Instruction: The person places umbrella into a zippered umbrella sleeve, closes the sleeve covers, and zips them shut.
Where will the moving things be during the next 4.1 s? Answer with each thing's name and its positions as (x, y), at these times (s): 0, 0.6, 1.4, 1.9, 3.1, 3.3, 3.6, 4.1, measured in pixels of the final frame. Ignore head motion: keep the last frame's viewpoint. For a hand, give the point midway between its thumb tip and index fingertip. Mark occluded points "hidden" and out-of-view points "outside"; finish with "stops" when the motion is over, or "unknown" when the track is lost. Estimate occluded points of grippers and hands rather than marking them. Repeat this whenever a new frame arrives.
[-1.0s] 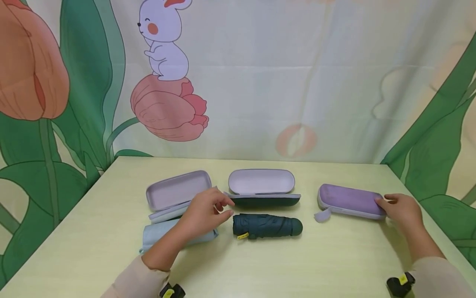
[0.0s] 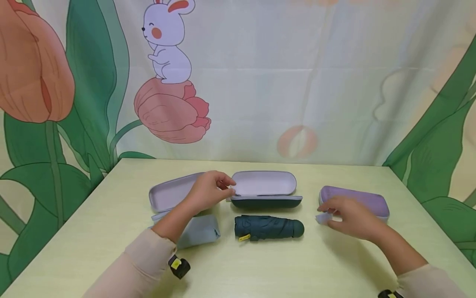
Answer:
dark green folded umbrella: (269, 228) (269, 228) (268, 227) (269, 226) (272, 199) (272, 194) (272, 193) (270, 199)
left hand: (231, 184) (238, 172) (234, 171) (235, 172) (239, 168) stops
right hand: (307, 209) (272, 217) (254, 217) (257, 218) (260, 191) (259, 188) (258, 187) (258, 194)

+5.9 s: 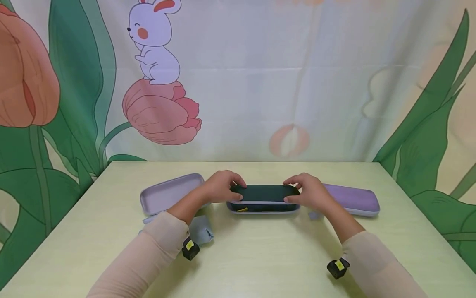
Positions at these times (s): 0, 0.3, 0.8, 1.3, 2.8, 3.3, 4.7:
left hand: (238, 189) (238, 193) (234, 187) (238, 190) (242, 176) (237, 163) (243, 177)
right hand: (274, 188) (274, 193) (274, 195) (276, 194) (267, 205) (264, 203) (267, 183)

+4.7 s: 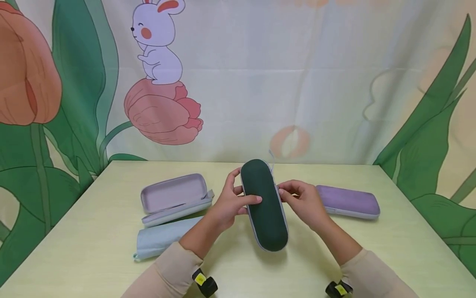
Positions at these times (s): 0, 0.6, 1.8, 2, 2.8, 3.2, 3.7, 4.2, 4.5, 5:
dark green zippered case: (264, 205) (263, 205) (248, 189) (245, 187) (242, 185) (248, 186) (252, 189) (252, 184) (251, 182) (254, 180)
left hand: (244, 178) (243, 177) (225, 168) (222, 168) (219, 168) (221, 166) (220, 165) (217, 165) (215, 166) (218, 170)
right hand: (268, 184) (268, 185) (270, 194) (270, 195) (271, 202) (277, 196) (284, 192) (287, 190) (284, 192) (282, 192)

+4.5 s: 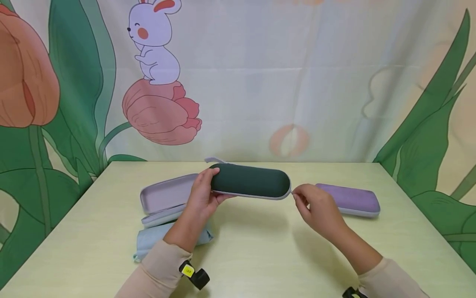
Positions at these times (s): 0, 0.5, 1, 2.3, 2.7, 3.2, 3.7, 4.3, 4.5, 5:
dark green zippered case: (250, 181) (253, 180) (263, 181) (270, 216) (269, 211) (262, 200) (255, 191) (246, 183) (244, 182) (240, 177)
left hand: (214, 166) (217, 170) (230, 177) (257, 192) (253, 189) (246, 181) (238, 175) (229, 170) (225, 170) (221, 168)
right hand: (283, 191) (281, 191) (291, 176) (276, 180) (273, 184) (270, 189) (269, 194) (270, 197) stops

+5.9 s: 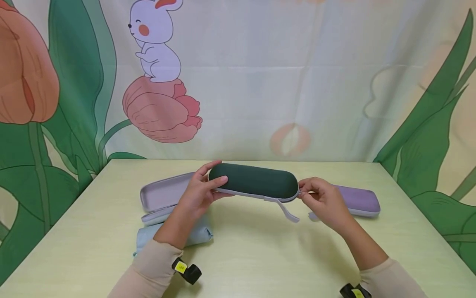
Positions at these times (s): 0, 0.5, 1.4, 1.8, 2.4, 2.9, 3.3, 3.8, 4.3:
dark green zippered case: (254, 182) (252, 181) (260, 184) (265, 195) (274, 198) stops
left hand: (220, 166) (220, 169) (229, 177) (235, 182) (245, 186) (250, 190) (245, 197) (228, 202) (204, 201)
right hand: (289, 190) (287, 192) (283, 197) (290, 206) (295, 205) (289, 207) (277, 211) (256, 216) (234, 221)

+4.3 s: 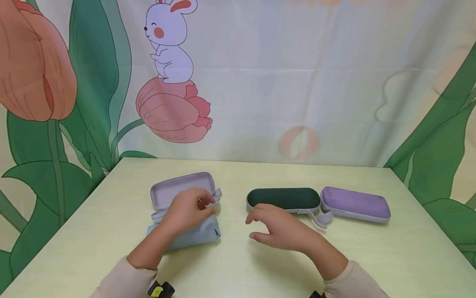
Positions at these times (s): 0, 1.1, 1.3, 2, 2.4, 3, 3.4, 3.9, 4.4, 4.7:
light blue folded umbrella: (183, 233) (183, 233) (181, 234) (181, 233) (186, 235) (193, 218) (196, 210) (195, 213) stops
light blue zippered case: (184, 197) (184, 197) (184, 197) (184, 197) (186, 197) (189, 198) (190, 200) (193, 202) stops
left hand: (213, 201) (158, 192) (152, 188) (158, 179) (162, 180) (162, 177) (163, 180) stops
right hand: (243, 221) (204, 221) (199, 223) (186, 222) (190, 222) (198, 209) (200, 202) (197, 205) (196, 205) (202, 202)

